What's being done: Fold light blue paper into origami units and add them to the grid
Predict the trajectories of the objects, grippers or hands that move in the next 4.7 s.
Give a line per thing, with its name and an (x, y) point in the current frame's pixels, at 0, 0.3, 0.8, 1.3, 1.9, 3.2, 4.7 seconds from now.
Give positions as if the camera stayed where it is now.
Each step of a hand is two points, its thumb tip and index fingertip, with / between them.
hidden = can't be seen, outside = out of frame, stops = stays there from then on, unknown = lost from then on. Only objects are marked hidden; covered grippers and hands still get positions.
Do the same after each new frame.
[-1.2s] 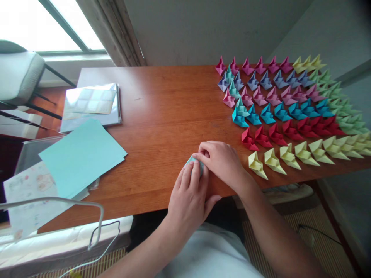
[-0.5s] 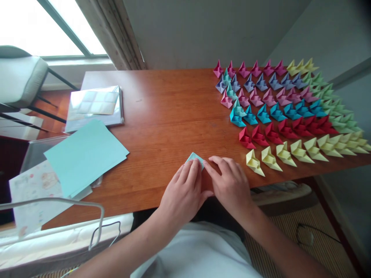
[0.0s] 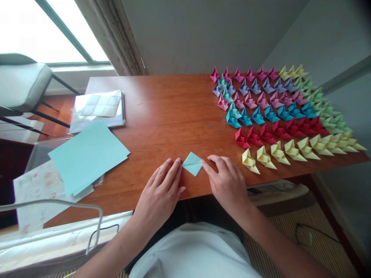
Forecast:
left hand: (182, 185)/(183, 166) (182, 174)/(185, 167) (190, 162)/(191, 159) (193, 173)/(194, 168) (190, 167)/(189, 166) (185, 172)/(189, 168) (185, 159)/(187, 158)
right hand: (211, 170)/(202, 161) (209, 166)/(201, 161) (205, 164)/(201, 156) (202, 169)/(200, 164) (196, 173)/(194, 167) (201, 168)/(196, 168) (196, 160)/(196, 161)

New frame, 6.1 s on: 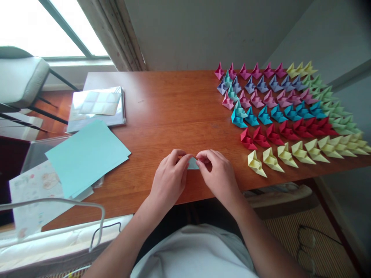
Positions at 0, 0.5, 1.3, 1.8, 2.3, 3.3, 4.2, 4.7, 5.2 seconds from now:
small folded light blue origami paper: (193, 164) (192, 163) (193, 162) (204, 169) (207, 171) (201, 162) (199, 160) (203, 165) (203, 167)
left hand: (185, 163)/(193, 157) (184, 164)/(193, 156) (191, 163)/(190, 160) (205, 170)/(202, 177) (207, 172)/(204, 180) (203, 165)/(200, 172) (199, 163)/(198, 171) (201, 166)/(200, 176) (200, 166)/(201, 177)
right hand: (200, 162)/(197, 161) (197, 162)/(194, 161) (198, 163)/(200, 154) (203, 166)/(203, 169) (207, 159)/(205, 163) (204, 162)/(203, 166) (209, 163)/(204, 169) (206, 165)/(205, 172) (208, 166)/(203, 168)

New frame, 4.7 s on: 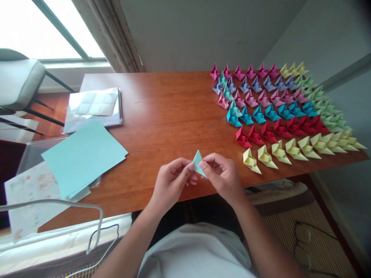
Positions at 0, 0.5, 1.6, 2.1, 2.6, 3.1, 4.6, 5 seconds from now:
left hand: (196, 164)/(196, 174) (196, 164)/(197, 175) (197, 171)/(199, 158) (188, 165)/(195, 164) (199, 170)/(199, 158) (191, 163)/(194, 157) (207, 178)/(203, 180) (203, 172)/(202, 175)
right hand: (201, 163)/(200, 170) (204, 164)/(199, 166) (209, 163)/(203, 162) (209, 165)/(201, 162) (207, 168)/(199, 162) (209, 170)/(195, 161) (200, 167)/(201, 171) (204, 164)/(203, 170)

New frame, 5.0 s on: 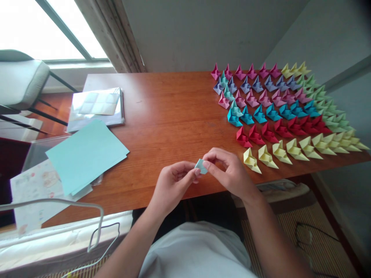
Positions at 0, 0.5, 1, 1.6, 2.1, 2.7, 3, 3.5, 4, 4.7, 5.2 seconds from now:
small folded light blue origami paper: (201, 166) (200, 172) (198, 172) (191, 164) (191, 163) stops
left hand: (203, 171)/(202, 173) (205, 172)/(202, 175) (204, 176)/(199, 180) (199, 166)/(195, 170) (187, 161)/(186, 157) (188, 166)/(194, 165) (186, 168)/(193, 165) (187, 165)/(190, 166) (189, 163)/(189, 165) stops
right hand: (203, 163)/(203, 168) (198, 164)/(194, 166) (199, 167)/(200, 172) (195, 163)/(193, 167) (194, 159)/(193, 164) (195, 170)/(192, 165) (194, 169)/(193, 170) (197, 165)/(193, 166) (197, 163)/(194, 164) (196, 159)/(194, 162) (198, 159)/(197, 163)

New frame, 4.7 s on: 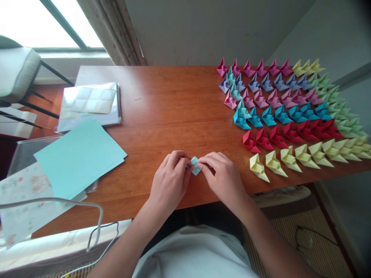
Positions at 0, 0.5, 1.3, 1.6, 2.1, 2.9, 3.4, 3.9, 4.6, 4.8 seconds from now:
left hand: (192, 166)/(192, 167) (192, 165)/(191, 167) (193, 166)/(196, 158) (191, 167)/(193, 165) (196, 169)/(195, 166) (195, 171)/(194, 162) (191, 171)/(191, 171) stops

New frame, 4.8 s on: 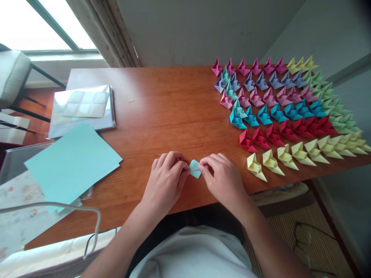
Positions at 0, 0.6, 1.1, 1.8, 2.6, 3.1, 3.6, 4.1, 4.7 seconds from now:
small folded light blue origami paper: (195, 169) (195, 169) (194, 169) (201, 176) (202, 172) (202, 171) (204, 176) (203, 178) (197, 168)
left hand: (186, 169)/(187, 171) (191, 164)/(192, 160) (191, 164)/(194, 162) (197, 176)/(200, 176) (203, 175)/(196, 176) (205, 179)/(200, 178) (209, 183)/(205, 181) (207, 183)/(206, 184) (203, 174)/(200, 171)
right hand: (202, 166)/(201, 172) (203, 165)/(202, 171) (200, 166)/(199, 167) (204, 172)/(199, 167) (202, 174)/(203, 177) (202, 176)/(208, 186) (208, 173)/(208, 178) (204, 167)/(204, 173) (202, 174)/(191, 171)

